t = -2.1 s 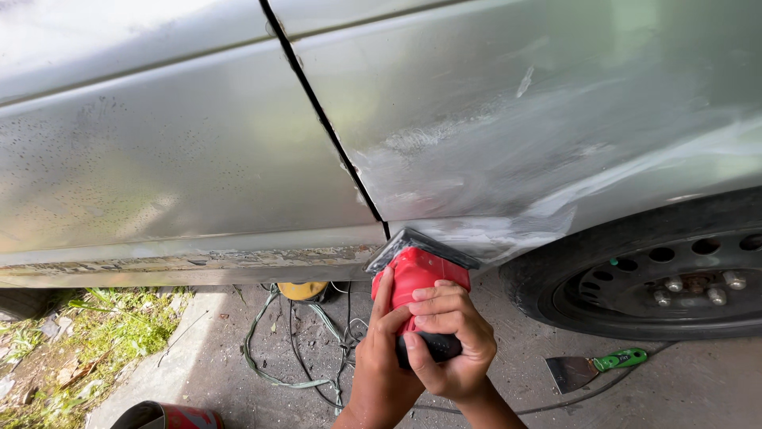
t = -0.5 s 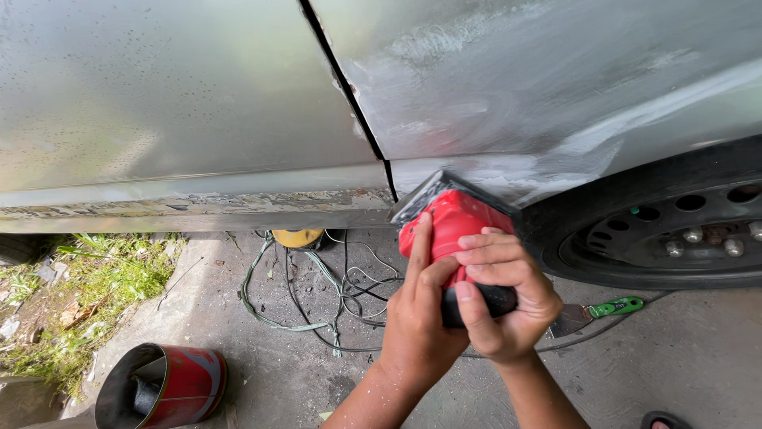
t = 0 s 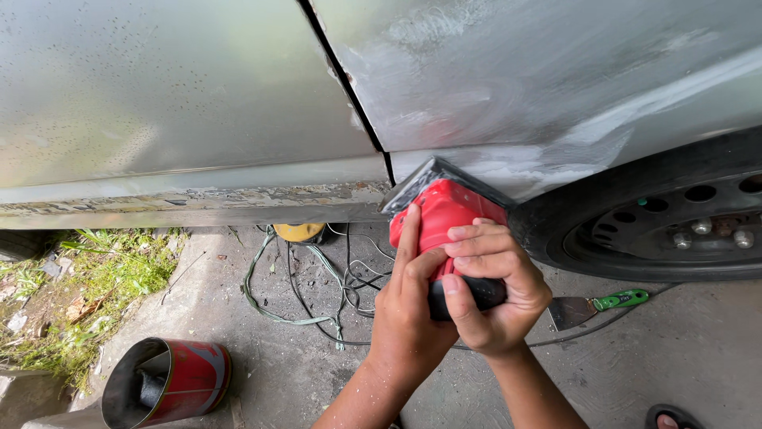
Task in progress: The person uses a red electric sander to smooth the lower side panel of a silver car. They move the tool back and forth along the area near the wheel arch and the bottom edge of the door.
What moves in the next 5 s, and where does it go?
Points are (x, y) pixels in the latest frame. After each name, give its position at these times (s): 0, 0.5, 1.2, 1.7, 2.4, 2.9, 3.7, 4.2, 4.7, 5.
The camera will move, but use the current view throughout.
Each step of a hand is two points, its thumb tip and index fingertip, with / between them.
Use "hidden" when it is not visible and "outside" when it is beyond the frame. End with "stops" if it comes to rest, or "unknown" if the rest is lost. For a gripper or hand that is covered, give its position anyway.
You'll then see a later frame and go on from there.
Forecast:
red electric sander: (448, 220) (443, 227) (446, 222) (541, 219) (529, 223) (517, 222) (510, 232) (556, 233) (574, 229) (573, 229)
left hand: (457, 280)/(443, 251) (455, 280)/(438, 251) (454, 281)/(436, 251) (544, 284)/(535, 254) (532, 282)/(519, 258) (510, 283)/(498, 257) (510, 289)/(496, 265) (567, 298)/(545, 257) (579, 300)/(548, 240) (563, 285)/(512, 232)
right hand: (454, 275)/(459, 271) (450, 275)/(453, 272) (444, 274)/(449, 271) (554, 284)/(561, 278) (537, 287)/(543, 279) (512, 290)/(520, 282) (489, 293)/(501, 282) (522, 296)/(548, 285) (524, 294)/(548, 276) (513, 298)/(533, 287)

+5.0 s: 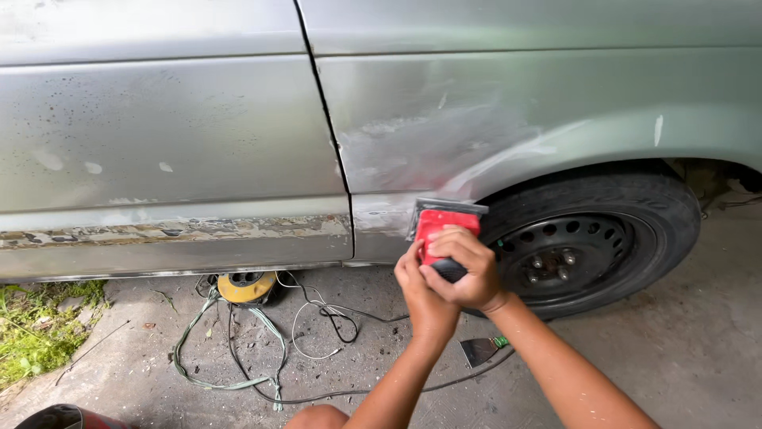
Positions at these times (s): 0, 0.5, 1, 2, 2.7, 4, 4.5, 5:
red electric sander: (448, 232) (446, 232) (400, 251) (414, 242) (432, 242) (420, 253) (423, 248) (428, 244)
left hand: (450, 275)/(420, 242) (450, 304)/(415, 239) (382, 263)/(411, 262) (396, 245)/(423, 252) (421, 249)/(445, 255) (411, 252)/(438, 258) (411, 249)/(439, 254) (408, 251)/(438, 251)
right hand: (420, 266)/(429, 258) (418, 263)/(428, 260) (375, 284)/(382, 271) (390, 276)/(396, 268) (415, 281)/(421, 272) (394, 293)/(397, 284) (400, 288)/(405, 278) (411, 284)/(417, 273)

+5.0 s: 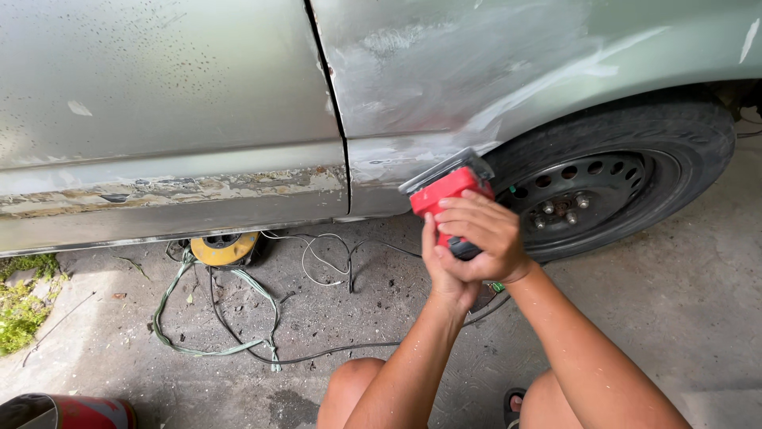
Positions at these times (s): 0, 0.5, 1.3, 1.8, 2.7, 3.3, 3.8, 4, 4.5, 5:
red electric sander: (450, 194) (451, 192) (430, 192) (368, 210) (403, 204) (401, 208) stops
left hand: (424, 204)/(459, 201) (419, 183)/(458, 184) (403, 197)/(440, 204) (359, 212)/(368, 213) (396, 198)/(414, 221) (390, 198)/(403, 212) (385, 209)/(398, 225) (388, 208)/(398, 222) (387, 204)/(400, 215) (385, 217)/(397, 229)
right hand: (433, 245)/(440, 231) (437, 247)/(441, 232) (407, 231)/(412, 223) (352, 250)/(360, 235) (388, 243)/(397, 227) (384, 245)/(391, 230) (383, 248)/(388, 234) (387, 248)/(392, 233) (384, 248)/(390, 234) (390, 249)/(393, 235)

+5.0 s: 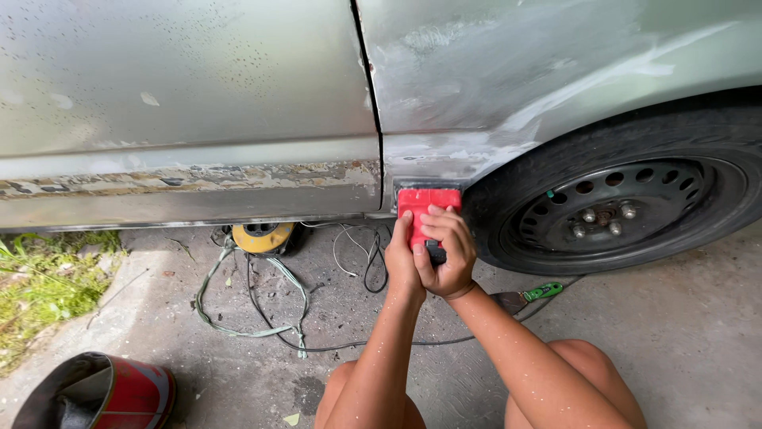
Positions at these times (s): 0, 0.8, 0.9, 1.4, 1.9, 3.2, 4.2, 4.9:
left hand: (414, 214)/(425, 227) (406, 204)/(416, 217) (409, 210)/(421, 224) (408, 205)/(420, 210) (405, 214)/(413, 222) (415, 198)/(423, 209) (407, 212)/(419, 227) (402, 208)/(414, 223)
right hand: (416, 245)/(420, 232) (405, 241)/(412, 228) (412, 247)/(418, 232) (405, 239)/(412, 228) (408, 244)/(413, 233) (407, 237)/(415, 230) stops

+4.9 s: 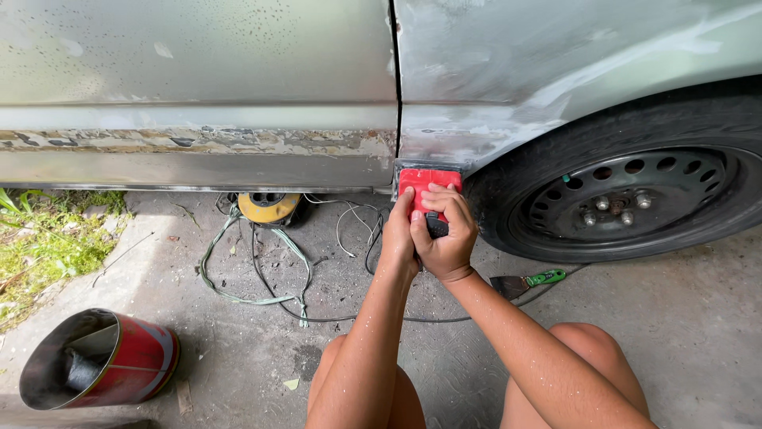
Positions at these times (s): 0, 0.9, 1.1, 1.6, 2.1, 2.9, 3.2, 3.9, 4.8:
red electric sander: (430, 191) (438, 184) (437, 191) (440, 182) (453, 157) (423, 160) (489, 161) (456, 160) (420, 171)
left hand: (416, 181)/(426, 198) (425, 173)/(435, 188) (424, 183)/(433, 197) (426, 172)/(439, 189) (436, 176)/(461, 211) (386, 187)/(420, 191) (439, 186)/(474, 192) (428, 195)/(453, 215) (393, 210)/(416, 224)
right hand: (416, 209)/(421, 210) (421, 207)/(428, 204) (423, 212)/(429, 210) (422, 206)/(430, 201) (449, 165)/(453, 168) (405, 179)/(414, 176) (475, 177)/(483, 176) (445, 179)/(453, 175) (410, 191)/(417, 187)

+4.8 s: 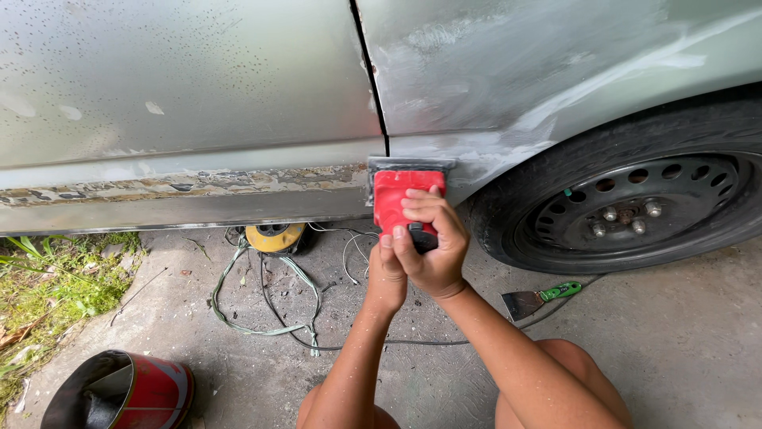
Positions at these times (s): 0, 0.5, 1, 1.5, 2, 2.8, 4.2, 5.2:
red electric sander: (410, 198) (428, 196) (440, 195) (427, 198) (406, 201) (440, 194) (444, 193) (447, 195)
left hand: (388, 237)/(413, 248) (405, 234)/(429, 243) (422, 229)/(448, 238) (416, 228)/(443, 241) (395, 233)/(422, 244) (421, 229)/(446, 242) (421, 229)/(450, 241) (424, 227)/(452, 242)
right hand: (395, 224)/(403, 218) (412, 221)/(421, 216) (425, 221)/(434, 215) (412, 221)/(419, 217) (391, 226)/(400, 221) (426, 221)/(435, 215) (432, 220)/(441, 213) (433, 220)/(441, 215)

